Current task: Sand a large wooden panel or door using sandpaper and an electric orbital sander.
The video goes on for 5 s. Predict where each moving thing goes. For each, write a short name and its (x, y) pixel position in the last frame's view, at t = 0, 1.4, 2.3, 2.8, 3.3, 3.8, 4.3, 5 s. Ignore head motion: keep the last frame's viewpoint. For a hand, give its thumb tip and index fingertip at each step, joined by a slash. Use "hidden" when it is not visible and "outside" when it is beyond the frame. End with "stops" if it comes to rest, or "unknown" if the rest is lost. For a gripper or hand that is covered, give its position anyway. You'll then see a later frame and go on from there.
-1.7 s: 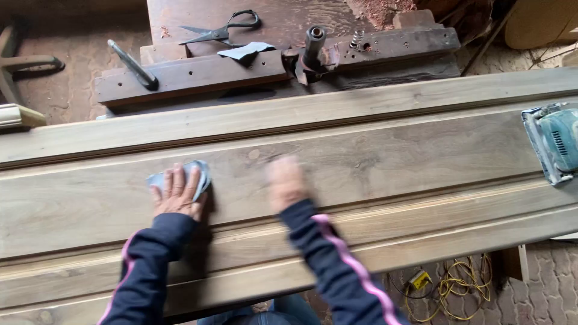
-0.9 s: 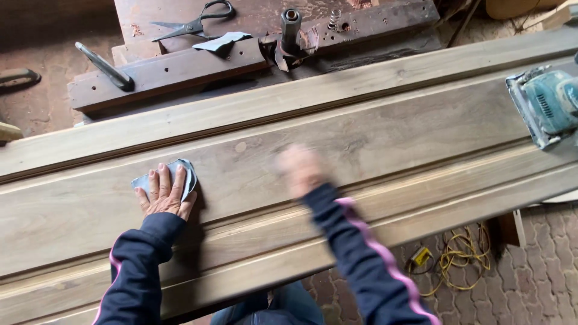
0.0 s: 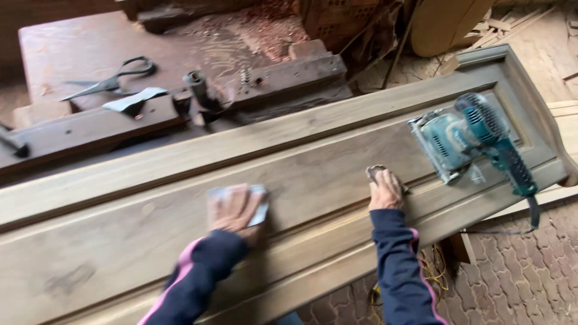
light blue folded sandpaper: (239, 204) (189, 205) (367, 172) (371, 164) (365, 152) (311, 183) (240, 223) (81, 283)
brown folded sandpaper: (382, 178) (287, 202) (393, 217) (393, 216) (394, 214) (386, 214) (389, 209) (306, 215)
left hand: (258, 224)/(259, 194) (208, 223)/(206, 206) (370, 200)/(383, 177) (381, 190)/(389, 169) (360, 174)/(383, 161) (249, 230)/(264, 211) (234, 254)/(256, 229) (86, 316)/(109, 278)
right hand: (372, 183)/(378, 173) (346, 179)/(355, 173) (381, 229)/(391, 212) (380, 226)/(391, 209) (378, 224)/(395, 206) (370, 220)/(386, 207) (380, 214)/(383, 205) (286, 219)/(286, 219)

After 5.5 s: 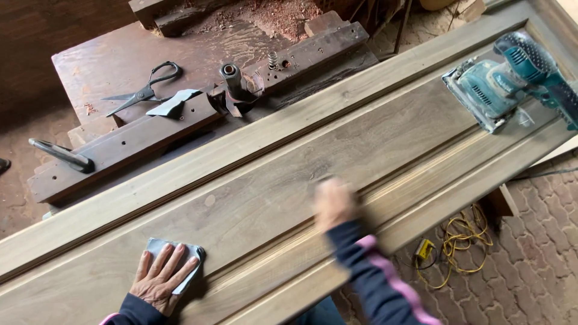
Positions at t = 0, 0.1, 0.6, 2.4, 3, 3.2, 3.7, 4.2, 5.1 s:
brown folded sandpaper: (329, 188) (281, 225) (286, 209) (423, 88) (352, 133) (343, 141) (331, 146) (350, 146) (304, 200)
left hand: (181, 291)/(197, 256) (181, 291)/(196, 256) (191, 289)/(195, 258) (184, 268)/(190, 256) (181, 292)/(194, 253) (184, 290)/(191, 256) (186, 287)/(191, 255) stops
right hand: (330, 190)/(332, 192) (304, 203)/(302, 202) (303, 188)/(306, 191) (397, 102)/(400, 101) (345, 143)/(346, 148) (325, 150)/(329, 144) (311, 150)/(316, 152) (336, 153)/(342, 157) (302, 211)/(300, 196)

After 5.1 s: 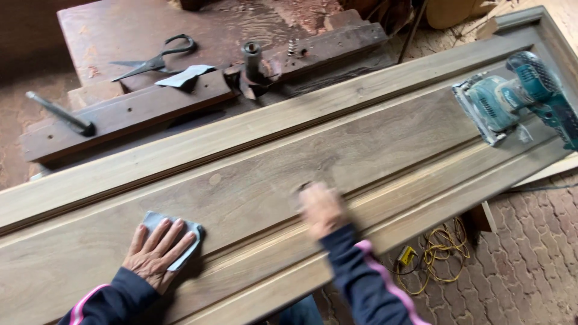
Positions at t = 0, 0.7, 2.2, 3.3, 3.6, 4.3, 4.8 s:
light blue folded sandpaper: (172, 237) (426, 129) (342, 162) (171, 228) (111, 261) (104, 262) (105, 260)
brown folded sandpaper: (312, 194) (449, 181) (452, 186) (462, 178) (295, 192) (311, 208) (299, 211)
left hand: (181, 268)/(191, 235) (424, 154)/(438, 136) (340, 183)/(363, 163) (184, 253)/(195, 219) (129, 281)/(131, 249) (123, 284)/(127, 251) (124, 283)/(126, 251)
right hand: (309, 205)/(309, 189) (433, 186)/(447, 172) (435, 189)/(450, 177) (448, 180)/(449, 179) (283, 208)/(287, 196) (302, 219)/(302, 208) (283, 225)/(284, 213)

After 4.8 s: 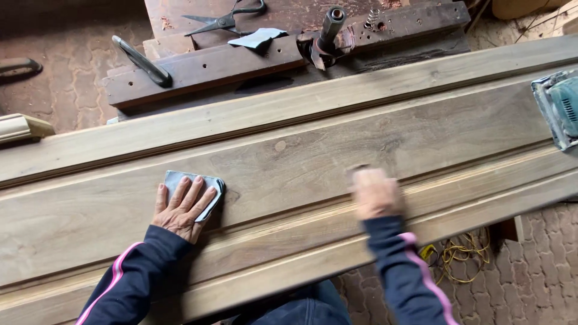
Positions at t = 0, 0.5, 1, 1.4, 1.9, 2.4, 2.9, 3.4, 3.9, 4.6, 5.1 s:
brown folded sandpaper: (368, 177) (371, 156) (395, 149) (323, 155) (349, 139) (322, 146) (286, 173) (270, 173) (279, 177) (338, 143) (280, 198)
right hand: (351, 188)/(354, 177) (358, 164)/(357, 160) (371, 160)/(370, 165) (312, 164)/(316, 156) (338, 148)/(341, 145) (320, 156)/(321, 152) (286, 181)/(283, 163) (272, 185)/(265, 169) (279, 187)/(277, 169) (330, 154)/(332, 150) (280, 213)/(277, 195)

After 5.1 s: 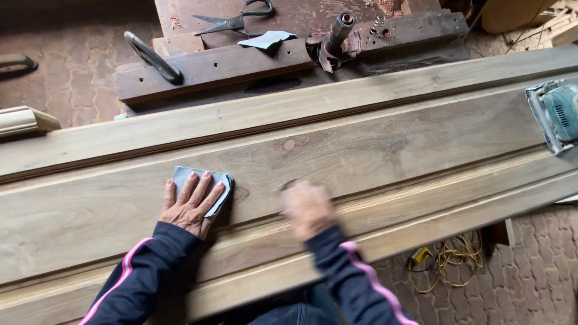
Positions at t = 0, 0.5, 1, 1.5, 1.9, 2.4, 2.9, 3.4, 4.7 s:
light blue folded sandpaper: (202, 190) (202, 186) (204, 183) (368, 156) (498, 121) (388, 144) (97, 212) (89, 216) (88, 219)
brown folded sandpaper: (297, 192) (355, 182) (293, 178) (490, 196) (495, 195) (496, 197) (281, 167) (326, 161) (244, 219)
left hand: (214, 212)/(220, 183) (215, 212)/(222, 181) (219, 205)/(226, 176) (362, 183)/(386, 161) (495, 146)/(510, 133) (383, 172)/(401, 152) (125, 227)/(116, 200) (123, 234)/(113, 206) (120, 235)/(109, 208)
right hand: (297, 207)/(295, 189) (350, 189)/(354, 178) (288, 190)/(295, 173) (478, 200)/(485, 193) (482, 198)/(494, 189) (482, 203)/(493, 195) (265, 183)/(272, 178) (306, 167)/(306, 169) (248, 228)/(250, 211)

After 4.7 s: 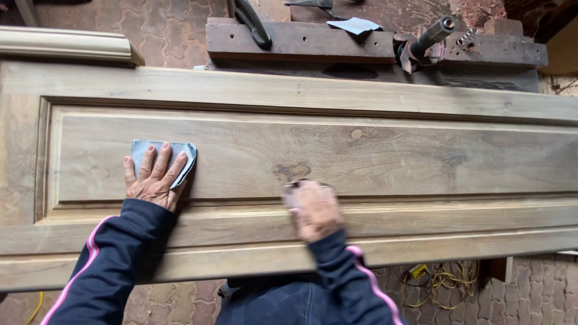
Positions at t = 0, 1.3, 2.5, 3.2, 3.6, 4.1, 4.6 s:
brown folded sandpaper: (304, 194) (387, 133) (422, 154) (397, 173) (348, 192) (297, 191) (317, 183)
right hand: (307, 203)/(311, 187) (368, 138)/(374, 134) (402, 157)/(401, 162) (371, 174)/(378, 167) (330, 205)/(332, 192) (290, 202)/(290, 188) (308, 198)/(314, 182)

